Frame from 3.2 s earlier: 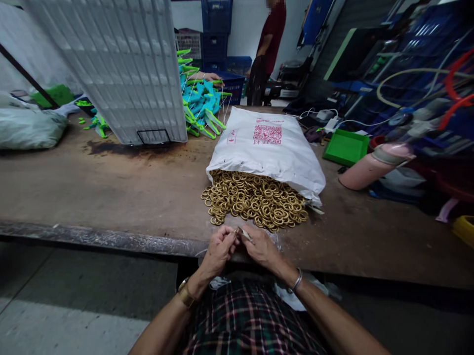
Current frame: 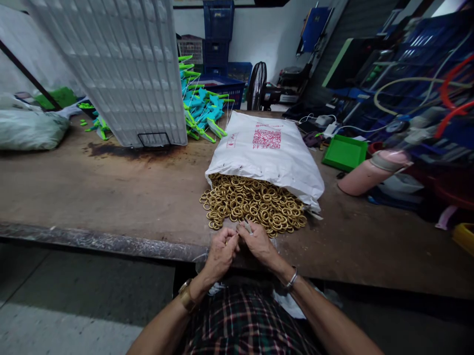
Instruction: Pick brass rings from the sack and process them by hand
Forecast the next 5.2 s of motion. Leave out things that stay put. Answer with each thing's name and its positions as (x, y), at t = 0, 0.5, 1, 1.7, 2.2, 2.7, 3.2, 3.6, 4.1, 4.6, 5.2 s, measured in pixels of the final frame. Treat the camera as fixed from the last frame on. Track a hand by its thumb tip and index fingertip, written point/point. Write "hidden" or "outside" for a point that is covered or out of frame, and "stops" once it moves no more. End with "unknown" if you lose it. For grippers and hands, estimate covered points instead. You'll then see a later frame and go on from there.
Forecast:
small trimming knife with white handle: (247, 227) (245, 236) (239, 239) (236, 215) (253, 218) (251, 227) (251, 225) (246, 225) (250, 224) (251, 229) (245, 227)
handful of brass rings: hidden hidden hidden (218, 255) (222, 245) hidden hidden hidden hidden hidden hidden
brass ring: hidden hidden hidden hidden (242, 221) (241, 231) (239, 232) (238, 231) (238, 228) (239, 229) (238, 235)
left hand: (239, 234)/(238, 241) (236, 233)/(234, 239) (236, 238)/(232, 247) (224, 237)/(226, 236) (227, 227)/(226, 233) (240, 227)/(239, 232) (241, 231)/(239, 235) (238, 231)/(237, 237) (236, 230)/(235, 236) (237, 230)/(235, 236) (237, 235)/(235, 241)
right hand: (238, 226)/(243, 236) (242, 235)/(241, 241) (244, 242)/(236, 240) (238, 216)/(236, 216) (245, 215)/(245, 222) (242, 225)/(246, 236) (241, 226)/(243, 232) (238, 226)/(240, 234) (238, 225)/(240, 232) (243, 227)/(243, 234) (248, 232)/(243, 231)

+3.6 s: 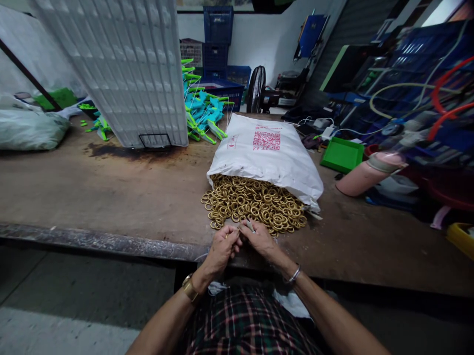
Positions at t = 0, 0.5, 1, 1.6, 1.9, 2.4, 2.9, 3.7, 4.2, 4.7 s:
left hand: (241, 230)/(239, 236) (238, 230)/(238, 236) (239, 230)/(237, 235) (240, 234)/(237, 240) (232, 228)/(233, 233) (236, 229)/(232, 234) (237, 230)/(234, 235) (233, 232)/(235, 232) (230, 223)/(234, 233) (237, 230)/(235, 238)
right hand: (240, 226)/(242, 233) (240, 224)/(242, 232) (245, 227)/(245, 234) (250, 232)/(244, 231) (238, 226)/(238, 236) (243, 225)/(240, 229) (244, 225)/(241, 228) (241, 230)/(240, 234) stops

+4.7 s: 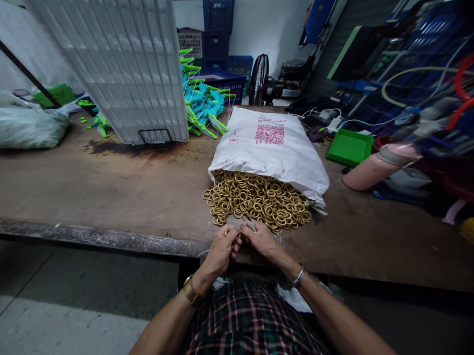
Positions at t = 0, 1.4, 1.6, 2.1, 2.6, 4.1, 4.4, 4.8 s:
small trimming knife with white handle: (250, 225) (252, 227) (255, 225) (261, 225) (256, 237) (261, 228) (258, 228) (258, 231)
handful of brass rings: hidden (231, 244) (233, 245) (238, 236) (241, 235) (237, 252) stops
brass ring: (239, 232) (238, 230) (241, 230) (251, 233) (257, 235) (248, 234) (248, 238) (243, 239)
left hand: (239, 227)/(237, 234) (238, 227)/(238, 231) (240, 226)/(241, 232) (253, 232)/(250, 237) (256, 233)/(251, 237) (245, 231)/(241, 236) (247, 233)/(245, 239) (244, 238)/(244, 240)
right hand: (241, 226)/(246, 235) (241, 225)/(242, 230) (242, 223)/(244, 231) (249, 224)/(251, 232) (257, 242)/(250, 242) (250, 227)/(249, 231) (248, 227)/(246, 231) (244, 232)/(241, 232)

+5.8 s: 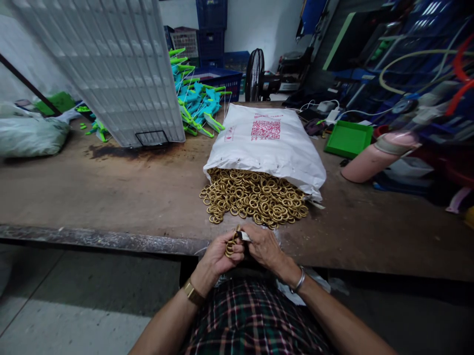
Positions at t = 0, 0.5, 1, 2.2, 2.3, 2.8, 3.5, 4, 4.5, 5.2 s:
small trimming knife with white handle: (244, 236) (250, 229) (244, 236) (243, 220) (247, 220) (251, 223) (249, 224) (247, 223) (242, 236) (244, 231)
handful of brass rings: (230, 248) (230, 247) (230, 250) (226, 247) (226, 251) (229, 250) hidden hidden hidden (221, 252)
brass ring: hidden hidden hidden hidden (241, 223) (237, 227) (239, 231) (237, 231) (236, 234) (237, 244)
left hand: (238, 232)/(237, 235) (238, 231)/(239, 235) (240, 233)/(238, 238) (228, 228)/(232, 234) (231, 229)/(231, 234) (234, 227)/(235, 230) (239, 230)/(238, 236) (237, 230)/(236, 236) (237, 230)/(234, 237) (235, 244)/(232, 253)
right hand: (250, 237)/(241, 237) (256, 234)/(245, 230) (251, 235)/(243, 236) (245, 223)/(242, 219) (242, 221)/(242, 222) (237, 223)/(241, 225) (240, 225)/(243, 233) (240, 226)/(241, 232) (245, 240)/(238, 239) (249, 236)/(243, 232)

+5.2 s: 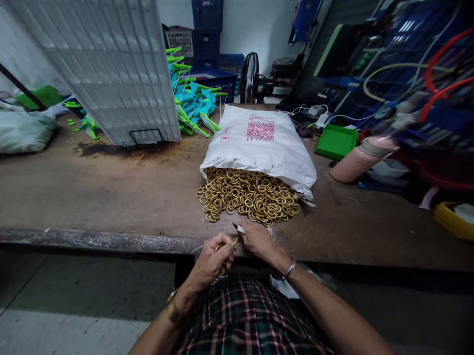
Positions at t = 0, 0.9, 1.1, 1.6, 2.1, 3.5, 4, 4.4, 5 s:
small trimming knife with white handle: (240, 229) (249, 215) (250, 220) (260, 224) (258, 230) (241, 227) (237, 237) stops
handful of brass rings: (218, 248) (228, 271) hidden hidden hidden hidden hidden hidden hidden
brass ring: hidden hidden hidden (248, 223) (243, 232) (229, 237) stops
left hand: (233, 240)/(230, 249) (232, 257)/(228, 258) (230, 261)/(230, 254) (239, 266)/(240, 268) (245, 236)/(247, 238) (229, 235)/(230, 243) stops
right hand: (245, 234)/(239, 230) (250, 217)/(246, 213) (252, 221)/(245, 215) (251, 221)/(249, 224) (247, 231)/(247, 236) (230, 231)/(234, 238) (236, 239)/(233, 244) (238, 243)/(230, 243) (238, 242)/(231, 244)

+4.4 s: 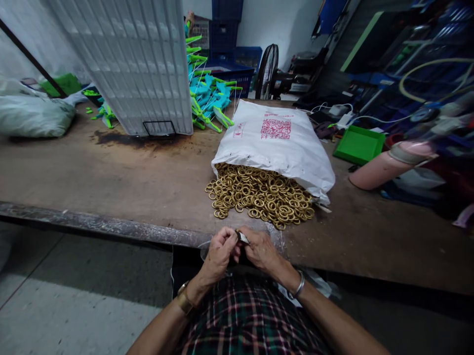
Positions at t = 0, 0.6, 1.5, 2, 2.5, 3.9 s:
small trimming knife with white handle: (243, 238) (242, 238) (256, 220) (255, 215) (256, 223) (244, 235)
brass ring: (238, 236) (238, 236) (237, 237) (228, 241) hidden hidden
brass ring: hidden hidden hidden (252, 219) (243, 228) (240, 235)
left hand: (237, 234)/(237, 241) (237, 236)/(238, 241) (238, 236)/(243, 246) (230, 227)/(230, 234) (243, 224)/(242, 232) (241, 231)/(238, 240)
right hand: (246, 242)/(238, 242) (246, 242)/(239, 242) (260, 225)/(253, 219) (259, 218)/(254, 214) (246, 222)/(247, 228) (251, 242)/(241, 236)

